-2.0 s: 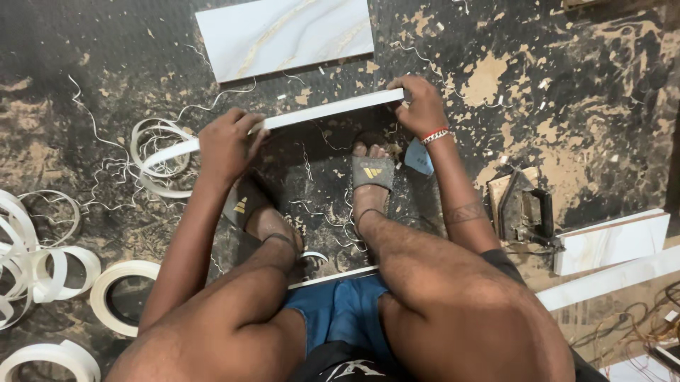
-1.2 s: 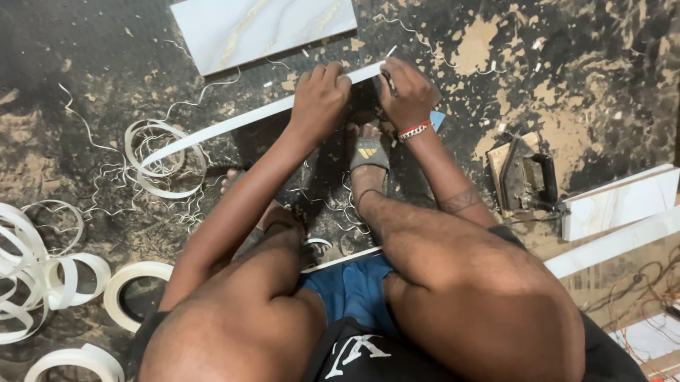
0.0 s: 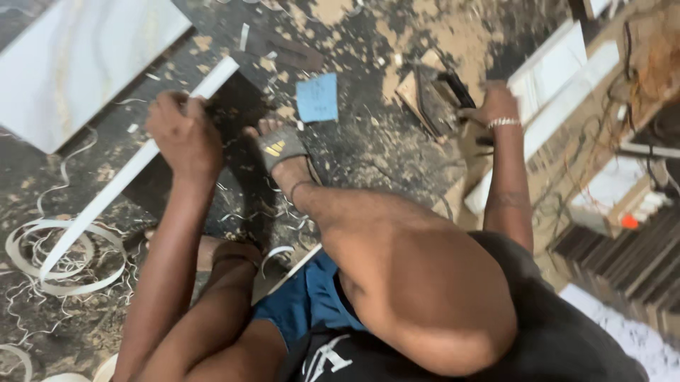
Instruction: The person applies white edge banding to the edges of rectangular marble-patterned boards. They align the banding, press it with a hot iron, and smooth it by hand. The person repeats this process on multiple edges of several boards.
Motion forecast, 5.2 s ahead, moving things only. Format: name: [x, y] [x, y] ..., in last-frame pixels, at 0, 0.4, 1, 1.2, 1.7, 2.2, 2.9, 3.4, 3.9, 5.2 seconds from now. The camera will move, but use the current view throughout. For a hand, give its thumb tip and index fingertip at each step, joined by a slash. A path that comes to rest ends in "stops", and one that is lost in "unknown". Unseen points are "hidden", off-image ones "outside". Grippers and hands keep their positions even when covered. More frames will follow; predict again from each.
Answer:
rectangular marble-patterned board: [165, 142] [163, 131] [151, 131] [151, 132] [151, 132] [144, 137] [131, 141] [121, 148] [116, 152] [133, 145]
white edge banding strip: [136, 164] [127, 162] [113, 167] [110, 172] [93, 187] [89, 196] [100, 173] [66, 200] [56, 213] [101, 175]
metal iron with black handle: [441, 98] [392, 80] [211, 45] [189, 69] [165, 96] [223, 44] [129, 134] [73, 183] [70, 192] [209, 48]
left hand: [194, 114]/[197, 109] [194, 104]/[192, 88] [178, 107]/[173, 95] [163, 113]/[154, 110] [147, 135]/[134, 136] [142, 137]/[128, 141] [86, 193]/[78, 198] [64, 212]/[57, 208] [41, 224]/[20, 204] [76, 198]/[73, 206]
right hand: [453, 107]/[477, 76] [405, 51]/[410, 64] outside/[205, 11] [179, 23]/[179, 39] [145, 67]/[151, 74] outside [95, 97]/[108, 106] [28, 159]/[45, 164] [17, 172]/[45, 176] outside/[198, 9]

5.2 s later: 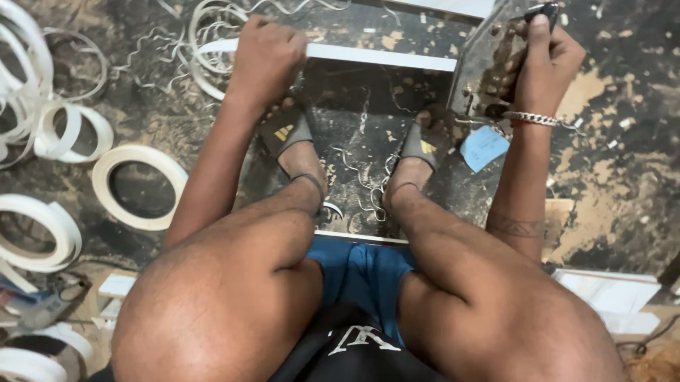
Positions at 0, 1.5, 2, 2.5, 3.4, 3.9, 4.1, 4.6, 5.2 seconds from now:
rectangular marble-patterned board: [377, 59] [398, 73] [414, 71] [400, 62] [393, 57] [403, 51] stops
white edge banding strip: [335, 52] [366, 66] [395, 65] [367, 57] [356, 50] [367, 44] stops
metal iron with black handle: [494, 64] [560, 224] stops
left hand: [303, 47]/[296, 49] [438, 87]/[445, 72] [364, 61]/[363, 57] [341, 64]/[340, 47] [307, 55]/[313, 44] [323, 45]/[326, 39] [323, 44]/[328, 33] [321, 39]/[320, 35] [322, 43]/[322, 31]
right hand: [544, 19]/[517, 36] [606, 187]/[624, 213] [459, 72]/[463, 63] [443, 62]/[444, 57] [469, 62]/[470, 53] [469, 65]/[477, 51] [469, 59]/[477, 46] [475, 69]/[490, 53] [468, 37]/[484, 43]

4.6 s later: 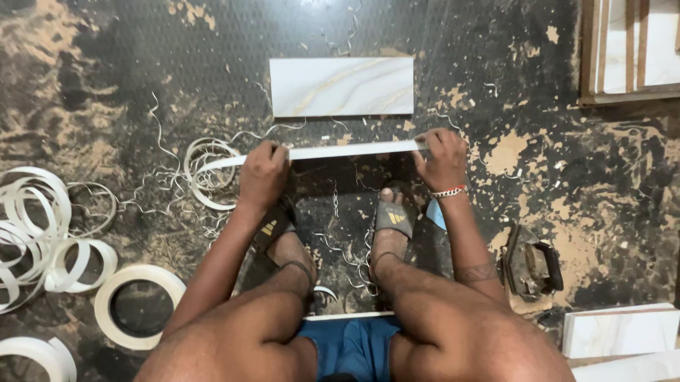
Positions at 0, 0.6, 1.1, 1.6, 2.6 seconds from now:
white edge banding strip: [321, 152] [319, 152] [321, 150] [304, 152] [288, 151]
left hand: [284, 156]/[283, 154] [285, 159]/[284, 150] [333, 160]/[325, 120] [366, 154]/[362, 127] [349, 140]/[346, 123]
right hand: [413, 153]/[420, 140] [397, 133]/[412, 134] [383, 110]/[397, 125] unknown

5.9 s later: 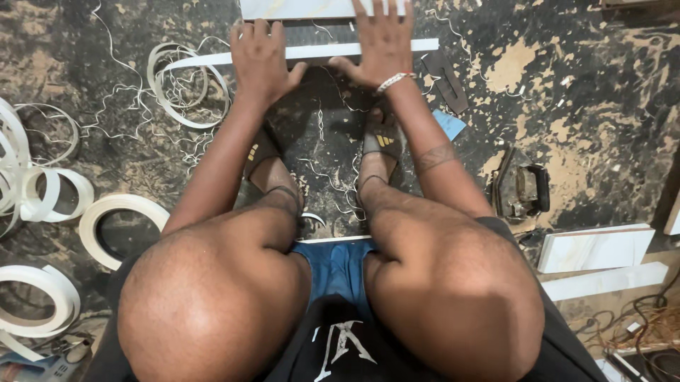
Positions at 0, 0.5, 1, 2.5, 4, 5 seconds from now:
rectangular marble-patterned board: [340, 52] [334, 53] [328, 38] [364, 57] [343, 51] [323, 54]
white edge banding strip: [306, 52] [300, 52] [281, 29] [386, 45] [342, 42] [325, 43]
metal iron with black handle: [521, 188] [521, 188] [521, 188] [524, 195] [372, 18] [304, 22]
left hand: [316, 56]/[283, 13] [319, 65]/outside [259, 38]/[254, 19] [355, 50]/[352, 59] [320, 57]/[317, 54] [326, 43]/[320, 37]
right hand: [310, 52]/outside [400, 10]/outside [374, 50]/[370, 27] [550, 162]/[550, 182] outside outside

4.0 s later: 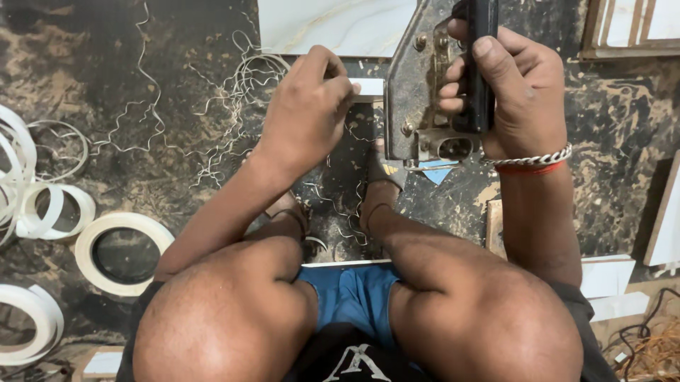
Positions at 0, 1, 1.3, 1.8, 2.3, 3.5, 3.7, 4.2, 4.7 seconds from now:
rectangular marble-patterned board: [368, 93] [344, 94] [336, 92] [329, 92] hidden [363, 93] [370, 93] [396, 107] [400, 100]
white edge banding strip: [368, 86] [348, 84] [338, 81] [327, 85] hidden [363, 86] [370, 86] [412, 100] [404, 89]
metal iron with black handle: [436, 85] [387, 86] [366, 87] [356, 86] [377, 86] [438, 89] [452, 91] [530, 168] [506, 225]
left hand: [346, 98]/[345, 95] [349, 85]/[342, 79] [332, 75]/[334, 78] [307, 84]/[308, 84] [333, 97]/[344, 75] [340, 87]/[333, 80] [329, 103]/[337, 79] [361, 94]/[364, 90] [383, 99]/[380, 89]
right hand: [483, 39]/[456, 29] [438, 28]/[416, 17] [435, 23]/[413, 22] [427, 28]/[408, 24] [428, 29]/[407, 21] [485, 36]/[458, 36] [489, 33]/[460, 34] [567, 168]/[531, 180] [542, 187]/[541, 210]

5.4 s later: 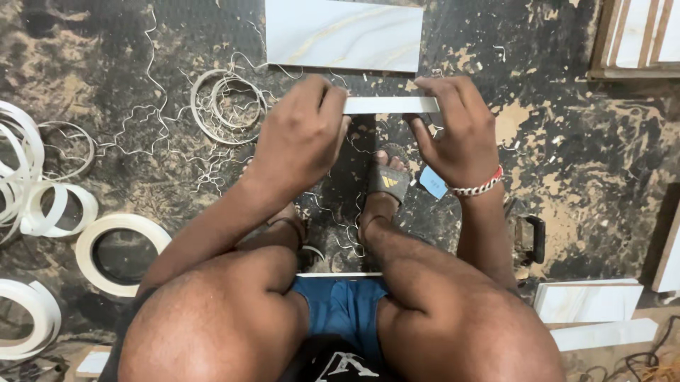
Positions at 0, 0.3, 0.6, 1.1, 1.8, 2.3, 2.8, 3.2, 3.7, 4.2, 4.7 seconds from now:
rectangular marble-patterned board: [377, 107] [379, 105] [379, 104] [379, 103] [373, 102] [377, 104] [368, 106] [353, 91] [362, 84] [362, 90] [375, 96]
white edge banding strip: [377, 104] [379, 102] [380, 100] [380, 99] [373, 97] [378, 100] [368, 101] [353, 89] [386, 83] [344, 82] [378, 79]
left hand: [339, 115]/[335, 103] [342, 109]/[335, 101] [343, 108]/[336, 96] [345, 108]/[336, 96] [344, 106]/[338, 84] [345, 110]/[337, 96] [341, 110]/[334, 99] [368, 101]/[352, 84] [370, 115]/[367, 73] [358, 101]/[344, 65] [363, 98]/[351, 79]
right hand: [408, 117]/[420, 82] [420, 110]/[427, 90] [423, 108]/[430, 92] [419, 108]/[430, 89] [402, 103]/[415, 88] [410, 107]/[417, 90] [373, 76]/[389, 32] [339, 56]/[367, 25] [237, 90]/[294, 39] [304, 113]/outside [525, 64]/outside

